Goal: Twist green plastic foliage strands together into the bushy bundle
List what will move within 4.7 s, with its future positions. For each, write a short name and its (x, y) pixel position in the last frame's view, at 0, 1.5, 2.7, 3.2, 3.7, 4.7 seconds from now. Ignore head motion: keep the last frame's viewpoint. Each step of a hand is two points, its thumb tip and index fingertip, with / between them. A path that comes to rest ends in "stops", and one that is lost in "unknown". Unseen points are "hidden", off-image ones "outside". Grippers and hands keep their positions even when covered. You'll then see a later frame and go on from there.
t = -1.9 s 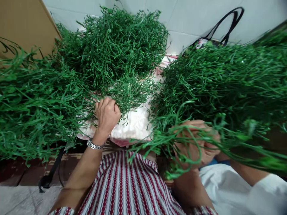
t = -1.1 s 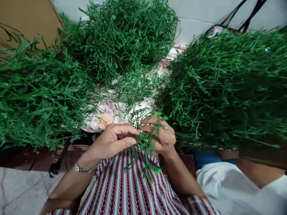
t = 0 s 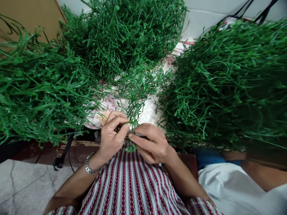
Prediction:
green plastic foliage sprig: (132, 122) (137, 127) (128, 132) (128, 119) (133, 119) (130, 118)
left hand: (128, 123)/(130, 124) (133, 133)/(136, 134) (117, 128)/(118, 132) (129, 120)/(127, 123) (138, 117)/(134, 121) (133, 114)/(127, 116)
right hand: (139, 144)/(129, 138) (142, 133)/(140, 134) (172, 138)/(169, 142) unknown

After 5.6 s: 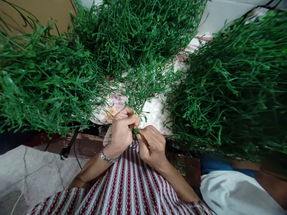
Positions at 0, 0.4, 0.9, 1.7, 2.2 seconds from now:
left hand: (139, 115)/(134, 117) (129, 96)/(122, 102) (135, 106)/(132, 109) (133, 112)/(136, 105) (135, 118)/(135, 118)
right hand: (139, 134)/(136, 137) (143, 142)/(141, 146) (173, 133)/(171, 117) (150, 122)/(150, 125) (152, 123)/(150, 124)

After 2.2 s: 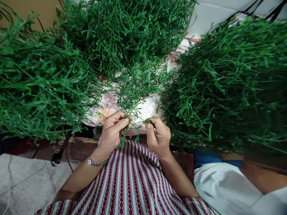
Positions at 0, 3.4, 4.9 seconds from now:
green plastic foliage sprig: (129, 118) (134, 120) (133, 122)
left hand: (129, 118)/(129, 119) (138, 118)/(138, 118) (135, 126)/(131, 129)
right hand: (147, 123)/(145, 124) (158, 134)/(163, 117) (134, 132)/(140, 140)

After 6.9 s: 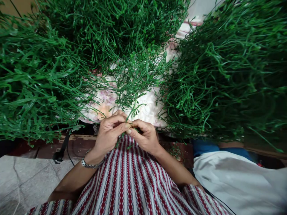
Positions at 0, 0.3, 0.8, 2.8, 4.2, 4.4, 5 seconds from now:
green plastic foliage sprig: (129, 122) (124, 118) (125, 113) (131, 107) (115, 126) (111, 125) (123, 126)
left hand: (130, 124)/(126, 126) (128, 124)/(127, 126) (126, 113)/(123, 119) (137, 135)/(136, 140) (105, 133)/(105, 130) (98, 134)/(99, 129) (120, 134)/(121, 130)
right hand: (127, 130)/(127, 129) (128, 132)/(130, 133) (131, 129)/(128, 129) (162, 117)/(160, 103) (135, 88)/(132, 80) (135, 92)/(131, 84) (133, 121)/(129, 116)

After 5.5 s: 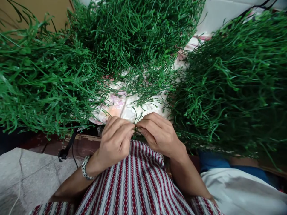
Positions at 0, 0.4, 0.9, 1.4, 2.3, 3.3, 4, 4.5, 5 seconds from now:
green plastic foliage sprig: (135, 128) (133, 130) (132, 130) (130, 133) (134, 135) (134, 137) (132, 132) (101, 149) (134, 128)
left hand: (129, 131)/(137, 128) (130, 128)/(131, 131) (125, 126)/(130, 121) (127, 124)/(130, 128) (130, 127)/(135, 128) (129, 131)/(130, 133) (127, 127)/(129, 128) (109, 134)/(114, 135) (136, 117)/(136, 115)
right hand: (141, 128)/(137, 126) (136, 133)/(134, 125) (138, 128)/(137, 124) (137, 128)/(132, 129) (129, 136)/(130, 125) (134, 134)/(136, 130) (135, 130)/(132, 128) (151, 145)/(153, 154) (133, 130)/(136, 132)

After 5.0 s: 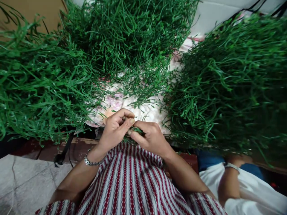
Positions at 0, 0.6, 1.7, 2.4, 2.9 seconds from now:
green plastic foliage sprig: (131, 130) (131, 127) (129, 138) (106, 150) (131, 131)
left hand: (134, 119)/(134, 117) (125, 125)/(127, 120) (129, 133)/(129, 137) (114, 149)/(116, 157) (131, 122)/(131, 125)
right hand: (131, 132)/(134, 134) (134, 131)/(131, 127) (139, 136)/(131, 137) (157, 150)/(153, 155) (136, 128)/(134, 129)

